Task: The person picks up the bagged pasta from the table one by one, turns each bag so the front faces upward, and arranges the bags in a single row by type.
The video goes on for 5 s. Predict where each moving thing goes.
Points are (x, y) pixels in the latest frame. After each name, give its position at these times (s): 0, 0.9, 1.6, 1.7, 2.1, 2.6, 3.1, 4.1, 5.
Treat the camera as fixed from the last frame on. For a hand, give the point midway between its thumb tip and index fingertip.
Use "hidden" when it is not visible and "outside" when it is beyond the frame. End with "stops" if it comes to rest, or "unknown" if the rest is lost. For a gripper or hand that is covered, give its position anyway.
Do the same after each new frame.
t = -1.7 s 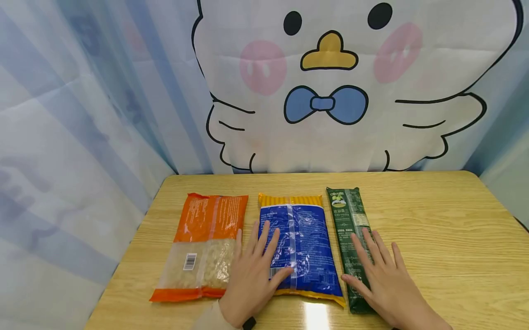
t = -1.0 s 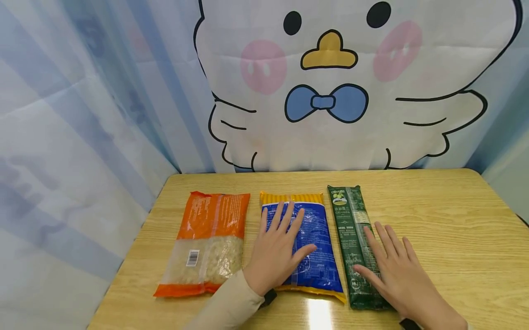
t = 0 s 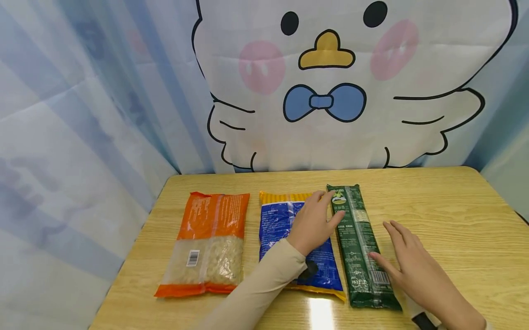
green spaghetti bag with red label: (356, 243) (356, 243) (360, 244) (360, 243) (361, 242) (363, 243) (366, 241) (361, 232) (360, 228)
left hand: (341, 201) (344, 190) (343, 198) (343, 199) (344, 202) (345, 197) (345, 194) (349, 183) (345, 187)
right hand: (375, 236) (380, 242) (377, 255) (377, 254) (379, 255) (381, 257) (382, 254) (368, 237) (370, 234)

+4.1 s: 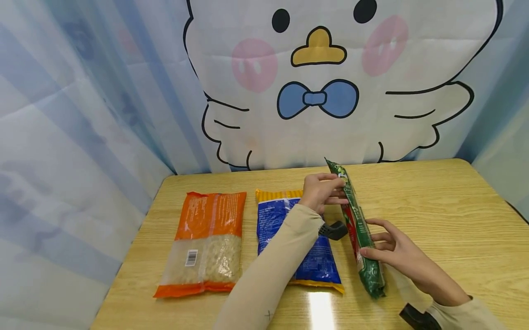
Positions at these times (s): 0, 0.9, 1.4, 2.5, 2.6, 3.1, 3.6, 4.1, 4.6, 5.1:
green spaghetti bag with red label: (356, 226) (355, 222) (357, 217) (357, 220) (358, 220) (362, 220) (365, 220) (365, 220) (359, 219) (364, 223)
right hand: (363, 231) (365, 228) (368, 223) (366, 221) (365, 222) (368, 224) (377, 220) (378, 220) (380, 230) (382, 232)

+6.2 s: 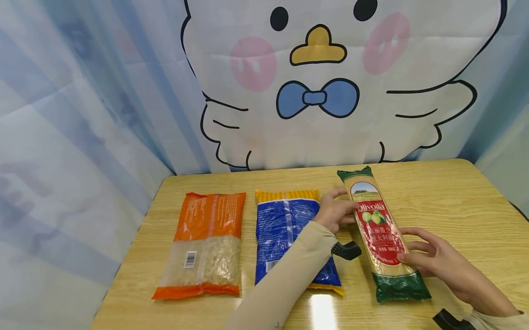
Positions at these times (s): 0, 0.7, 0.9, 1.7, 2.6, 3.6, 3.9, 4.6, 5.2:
left hand: (355, 196) (364, 203) (362, 202) (349, 190) (289, 188) (259, 197) (261, 199) (263, 198) (267, 187)
right hand: (395, 239) (402, 246) (402, 247) (385, 229) (345, 225) (323, 233) (321, 236) stops

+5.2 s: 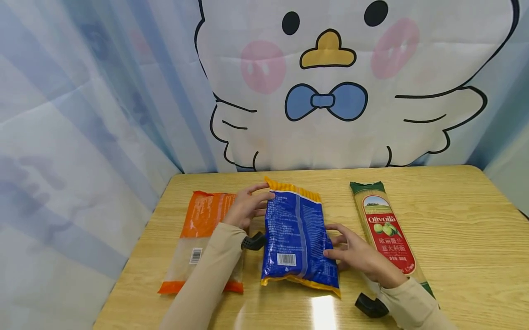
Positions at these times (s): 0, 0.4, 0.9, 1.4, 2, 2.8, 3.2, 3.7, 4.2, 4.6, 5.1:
blue and yellow orecchiette bag: (298, 236) (297, 229) (300, 225) (304, 217) (308, 210) (313, 216) (307, 223) (306, 216) (316, 214) (320, 212) (318, 208)
left hand: (273, 188) (276, 177) (287, 168) (293, 158) (307, 155) (307, 162) (283, 187) (290, 199) (290, 199) (287, 193) (285, 188)
right hand: (323, 238) (319, 232) (317, 218) (315, 214) (315, 208) (322, 207) (320, 209) (322, 204) (340, 199) (348, 195) (352, 198)

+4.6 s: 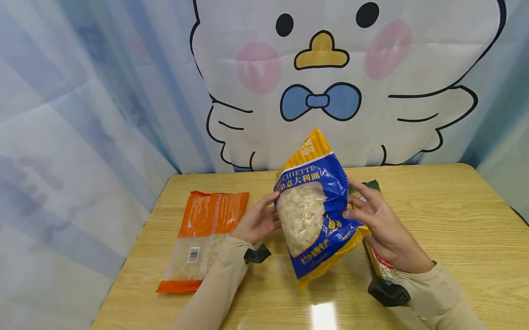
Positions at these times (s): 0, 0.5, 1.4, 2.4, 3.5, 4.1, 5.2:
blue and yellow orecchiette bag: (315, 210) (313, 206) (301, 202) (297, 212) (303, 224) (305, 232) (306, 231)
left hand: (283, 192) (280, 187) (271, 179) (268, 181) (273, 192) (277, 199) (266, 198)
right hand: (342, 193) (346, 196) (337, 218) (333, 227) (337, 239) (340, 245) (338, 234)

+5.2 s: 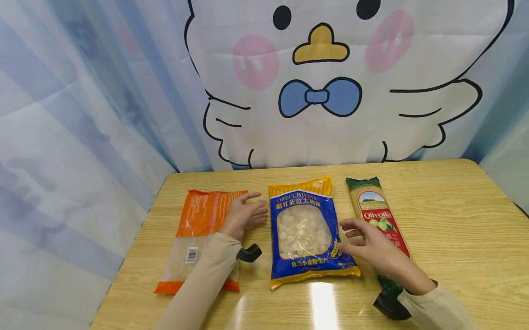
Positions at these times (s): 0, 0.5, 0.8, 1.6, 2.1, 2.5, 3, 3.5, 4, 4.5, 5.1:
left hand: (265, 197) (248, 193) (234, 193) (196, 198) (178, 205) (182, 208) (189, 211) (188, 210) (185, 208) (186, 204) (188, 193)
right hand: (338, 233) (319, 221) (302, 221) (261, 236) (243, 251) (240, 255) (236, 258) (239, 252) (240, 249) (239, 245) (231, 239)

